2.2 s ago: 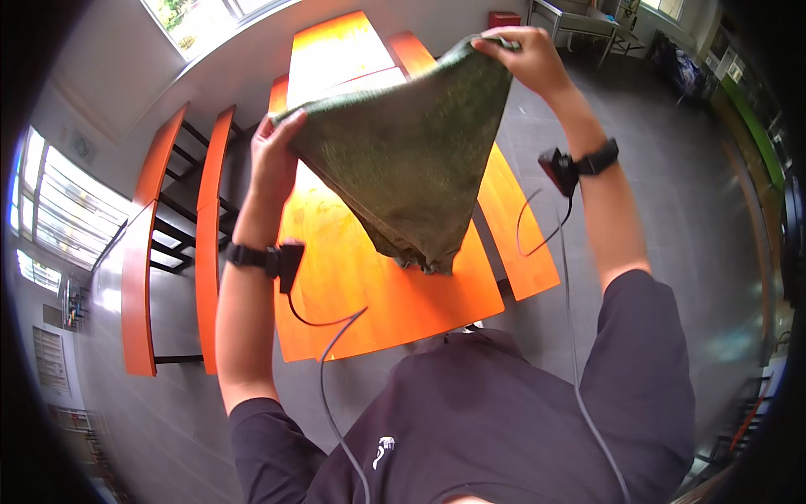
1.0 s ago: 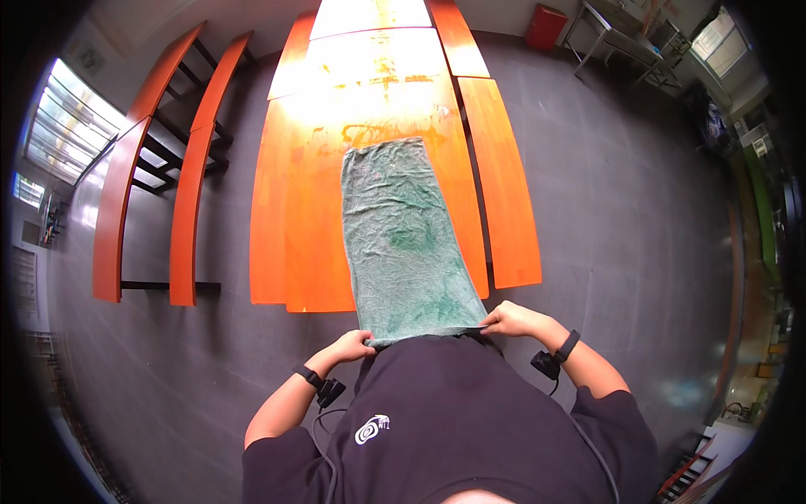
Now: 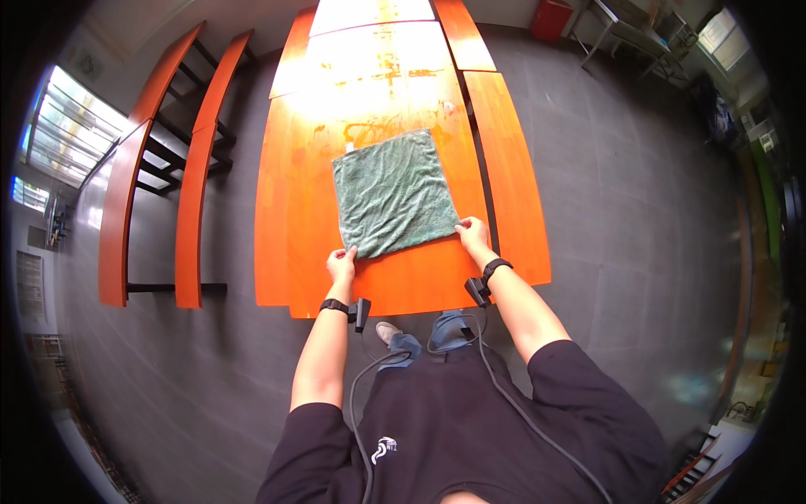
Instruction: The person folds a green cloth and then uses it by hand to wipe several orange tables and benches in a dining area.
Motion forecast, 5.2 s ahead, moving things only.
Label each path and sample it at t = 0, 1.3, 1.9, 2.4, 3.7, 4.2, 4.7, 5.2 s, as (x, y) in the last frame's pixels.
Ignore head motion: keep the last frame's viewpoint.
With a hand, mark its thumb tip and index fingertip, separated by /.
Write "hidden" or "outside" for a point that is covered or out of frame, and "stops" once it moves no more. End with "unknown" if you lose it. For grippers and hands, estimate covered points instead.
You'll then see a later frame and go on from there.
green cloth: (394, 195) (360, 106) (400, 247) (401, 252) (400, 262) (386, 202) (385, 232) (394, 256)
left hand: (356, 247)/(346, 251) (252, 121)/(260, 142) (359, 327)/(354, 329) (334, 214)/(323, 210) (333, 219)/(338, 217) (307, 172)/(307, 164) (338, 289)/(337, 290) (339, 293)/(339, 287)
right hand: (453, 226)/(461, 222) (473, 72)/(470, 81) (488, 314)/(488, 318) (438, 184)/(447, 176) (445, 201)/(440, 201) (452, 132)/(450, 126) (461, 274)/(457, 275) (465, 274)/(461, 268)

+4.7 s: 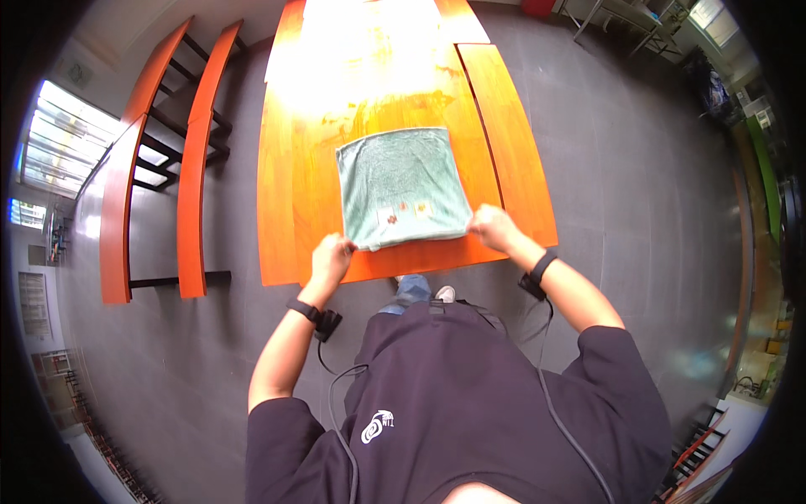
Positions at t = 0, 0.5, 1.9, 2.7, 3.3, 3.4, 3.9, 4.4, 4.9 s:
green cloth: (401, 188) (409, 213) (411, 207) (409, 207) (409, 216) (409, 215) (407, 200) (406, 201) (424, 211)
left hand: (352, 249)/(352, 249) (353, 254)/(352, 248) (358, 193)/(347, 187) (344, 202)/(346, 204) (358, 248)/(360, 234) (360, 247)/(361, 233) (349, 202)/(328, 183) (359, 226)/(349, 233) (395, 262)/(395, 265)
right hand: (478, 230)/(473, 231) (481, 230)/(476, 225) (453, 176)/(457, 165) (471, 185)/(463, 181) (477, 213)/(465, 209) (475, 213)/(464, 210) (463, 167)/(472, 160) (460, 210)/(466, 212) (479, 192)/(489, 190)

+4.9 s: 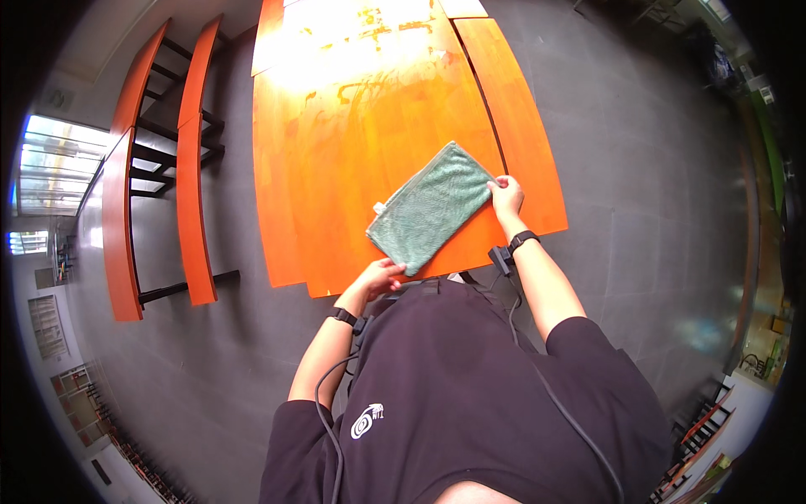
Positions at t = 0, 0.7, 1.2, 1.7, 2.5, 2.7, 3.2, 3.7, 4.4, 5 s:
green cloth: (431, 208) (433, 204) (429, 205) (437, 206) (449, 216) (444, 213) (451, 220) (454, 227) (441, 224) (445, 232)
left hand: (404, 265)/(404, 266) (376, 228)/(367, 233) (370, 233)/(358, 235) (378, 231)/(369, 229) (420, 214)/(416, 199) (423, 202)/(403, 188) (428, 200)/(417, 187) (427, 202)/(418, 192) (452, 238)/(437, 217) (466, 247)/(447, 232)
right hand: (487, 184)/(497, 181) (413, 284)/(411, 269) (406, 283)/(412, 270) (428, 272)/(436, 269) (486, 210)/(492, 208) (475, 197)/(487, 192) (481, 201)/(484, 199) (486, 205)/(488, 202) (533, 244)/(526, 237) (601, 284)/(600, 285)

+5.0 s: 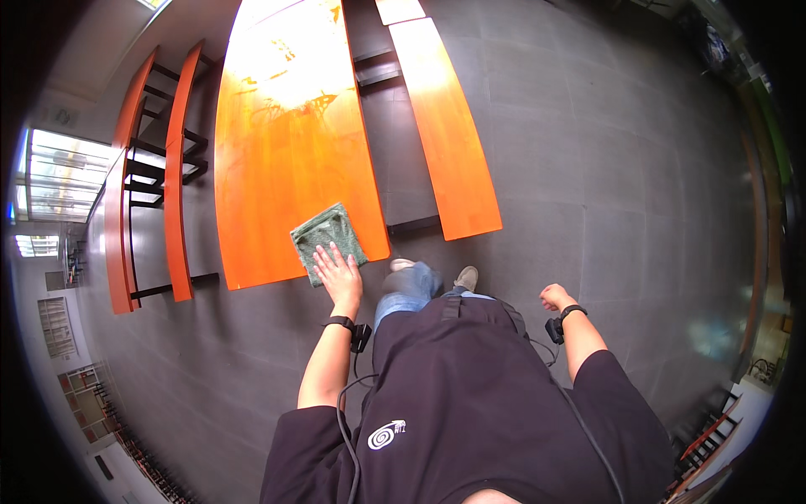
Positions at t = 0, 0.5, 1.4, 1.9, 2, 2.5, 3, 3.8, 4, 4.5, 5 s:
green cloth: (327, 243) (334, 248) (344, 241) (330, 228) (336, 228) (348, 254) (327, 140) (331, 129) (335, 152) (347, 163) (330, 134)
left hand: (350, 257)/(329, 244) (358, 263)/(336, 249) (370, 260)/(351, 242) (331, 243)/(334, 238) (333, 239)/(332, 237) (357, 258)/(351, 266) (337, 132)/(327, 142) (350, 126)/(342, 139) (349, 149)/(350, 154) (374, 162)/(359, 165) (355, 132)/(339, 140)
right hand: (541, 295)/(541, 297) (476, 241)/(476, 237) (382, 177)/(386, 159) (363, 262)/(340, 251) (365, 260)/(339, 247) (377, 260)/(350, 264) (357, 138)/(329, 146) (373, 128)/(349, 144) (377, 142)/(361, 160) (378, 151)/(345, 166) (353, 122)/(326, 139)

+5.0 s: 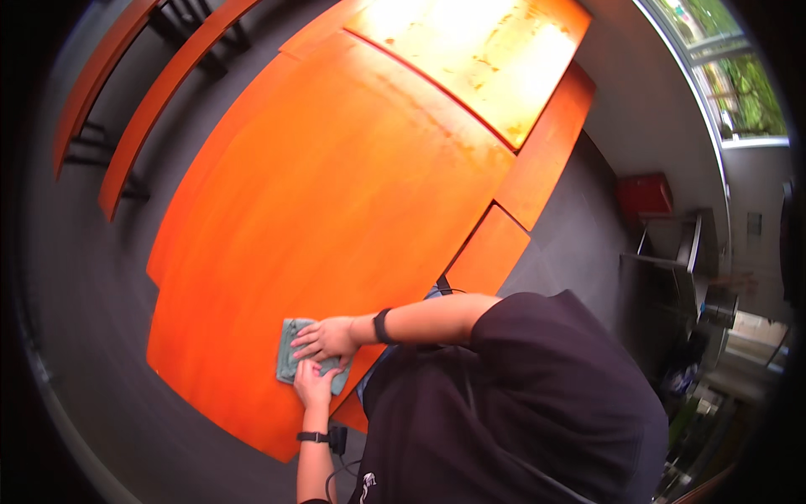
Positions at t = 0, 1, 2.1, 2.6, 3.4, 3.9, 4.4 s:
green cloth: (312, 353) (397, 247) (320, 386) (447, 210) (376, 220) (369, 226) (383, 242)
left hand: (332, 378)/(313, 377) (377, 372)/(365, 352) (267, 474)/(280, 453) (265, 458)/(283, 439) (289, 434)/(312, 409) (293, 419)/(306, 411) (326, 339)/(291, 349)
right hand: (338, 379)/(303, 368) (422, 307)/(383, 273) (324, 387)/(298, 364) (458, 210)/(469, 173) (369, 228)/(363, 186) (367, 230)/(365, 177) (396, 249)/(346, 196)

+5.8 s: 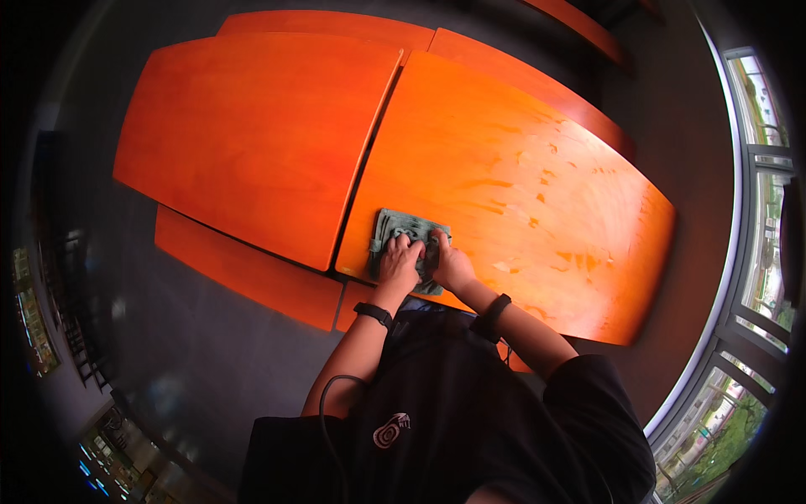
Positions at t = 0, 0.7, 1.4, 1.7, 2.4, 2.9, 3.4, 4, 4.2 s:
green cloth: (409, 249) (394, 256) (597, 314) (628, 307) (631, 272) (510, 250) (394, 193) (569, 197) (623, 222)
left hand: (416, 275)/(418, 255) (389, 286)/(380, 267) (585, 334)/(587, 317) (621, 321)/(620, 312) (366, 279)/(357, 280) (364, 292)/(359, 291) (366, 304)/(360, 305) (361, 276)/(356, 287) (359, 271)/(357, 284)
right hand: (432, 267)/(436, 233) (422, 282)/(415, 247) (605, 335)/(611, 313) (629, 323)/(638, 320) (624, 253)/(639, 257) (466, 258)/(484, 225) (371, 219)/(370, 180) (564, 197)/(575, 176) (623, 223)/(635, 212)

